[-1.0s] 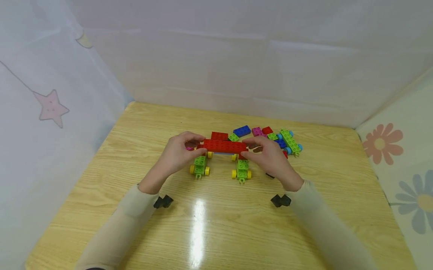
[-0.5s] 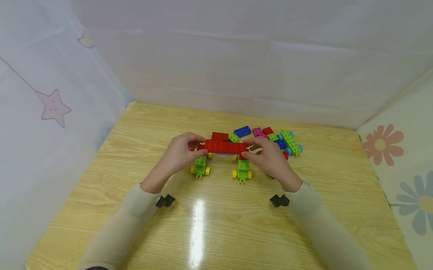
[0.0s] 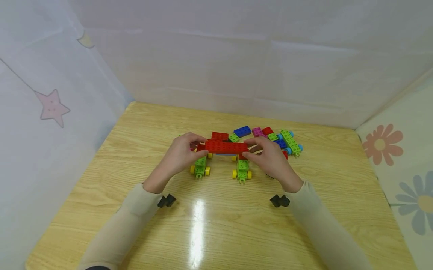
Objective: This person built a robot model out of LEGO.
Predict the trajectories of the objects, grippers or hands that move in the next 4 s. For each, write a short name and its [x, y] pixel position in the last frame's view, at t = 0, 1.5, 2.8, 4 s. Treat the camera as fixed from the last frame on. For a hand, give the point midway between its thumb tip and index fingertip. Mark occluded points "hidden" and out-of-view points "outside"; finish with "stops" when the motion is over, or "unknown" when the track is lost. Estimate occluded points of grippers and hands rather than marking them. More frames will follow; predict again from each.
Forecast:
green LEGO base with yellow wheels: [201, 165] [209, 167] stops

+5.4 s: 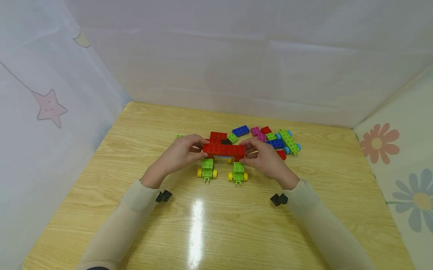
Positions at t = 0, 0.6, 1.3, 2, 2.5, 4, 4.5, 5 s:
right hand: [234, 154] [233, 154] [233, 154] [233, 155] [234, 155] [238, 155] [246, 152] [261, 161]

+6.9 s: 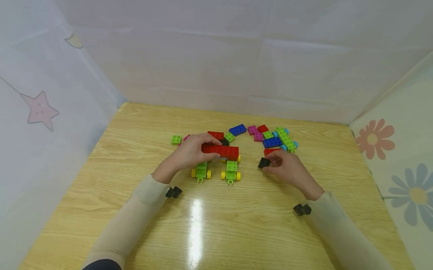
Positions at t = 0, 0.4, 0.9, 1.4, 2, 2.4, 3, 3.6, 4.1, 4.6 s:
long red LEGO plate assembly: [219, 151] [218, 151] [219, 152] [218, 152] [218, 152] [218, 151] [218, 152] [218, 151] [217, 151] [228, 155]
green LEGO base with yellow wheels: [202, 170] [202, 170] [202, 170] [201, 170] [202, 170] [202, 170] [201, 170] [202, 170] [201, 169] [211, 173]
green LEGO base with yellow wheels: [231, 170] [231, 170] [231, 171] [231, 170] [231, 170] [231, 170] [231, 170] [231, 171] [231, 171] [241, 175]
black square LEGO brick: [264, 163] [255, 154] [246, 147] [242, 148] [239, 149] [239, 149] [239, 149] [239, 149] [239, 149] [250, 154]
left hand: [215, 151] [215, 152] [215, 152] [215, 152] [215, 152] [215, 151] [215, 151] [215, 152] [199, 136] [211, 138]
right hand: [258, 164] [250, 154] [241, 147] [237, 149] [234, 150] [234, 150] [234, 151] [233, 150] [232, 150] [244, 155]

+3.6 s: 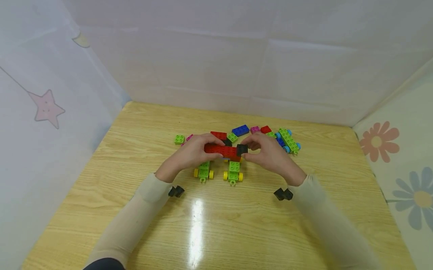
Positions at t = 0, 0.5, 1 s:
long red LEGO plate assembly: [221, 151] [220, 151] [231, 155]
green LEGO base with yellow wheels: [204, 170] [204, 169] [214, 172]
green LEGO base with yellow wheels: [233, 171] [234, 171] [244, 176]
black square LEGO brick: [242, 149] [242, 149] [253, 154]
left hand: [218, 152] [202, 136] [214, 138]
right hand: [236, 150] [235, 150] [246, 156]

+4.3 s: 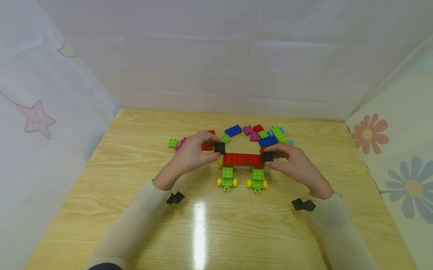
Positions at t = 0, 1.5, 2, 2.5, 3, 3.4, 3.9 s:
green LEGO base with yellow wheels: [227, 177] [226, 177] [226, 177] [226, 177] [226, 177] [226, 178] [219, 179]
green LEGO base with yellow wheels: [258, 178] [256, 178] [256, 178] [256, 178] [256, 178] [256, 179] [249, 180]
black square LEGO brick: [267, 157] [265, 157] [265, 157] [265, 157] [265, 157] [265, 157] [258, 158]
black square LEGO brick: [219, 148] [222, 155] [222, 155] [222, 155] [221, 155] [221, 155] [214, 157]
left hand: [215, 150] [217, 157] [217, 157] [217, 157] [217, 157] [217, 157] [214, 159]
right hand: [259, 158] [258, 158] [258, 158] [258, 158] [257, 157] [257, 158] [250, 161]

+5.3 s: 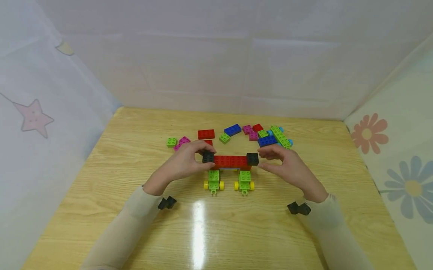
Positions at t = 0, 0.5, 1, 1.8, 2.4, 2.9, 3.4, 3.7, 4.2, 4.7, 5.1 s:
lime green square LEGO brick: [224, 138] [224, 138] [224, 138] [224, 138] [223, 138] [226, 136] [230, 135] [231, 136] [222, 149] [218, 155] [218, 156]
right hand: [253, 158] [253, 150] [250, 137] [221, 140] [218, 141] [221, 139] [225, 137] [227, 138] [219, 151] [215, 158] [215, 159]

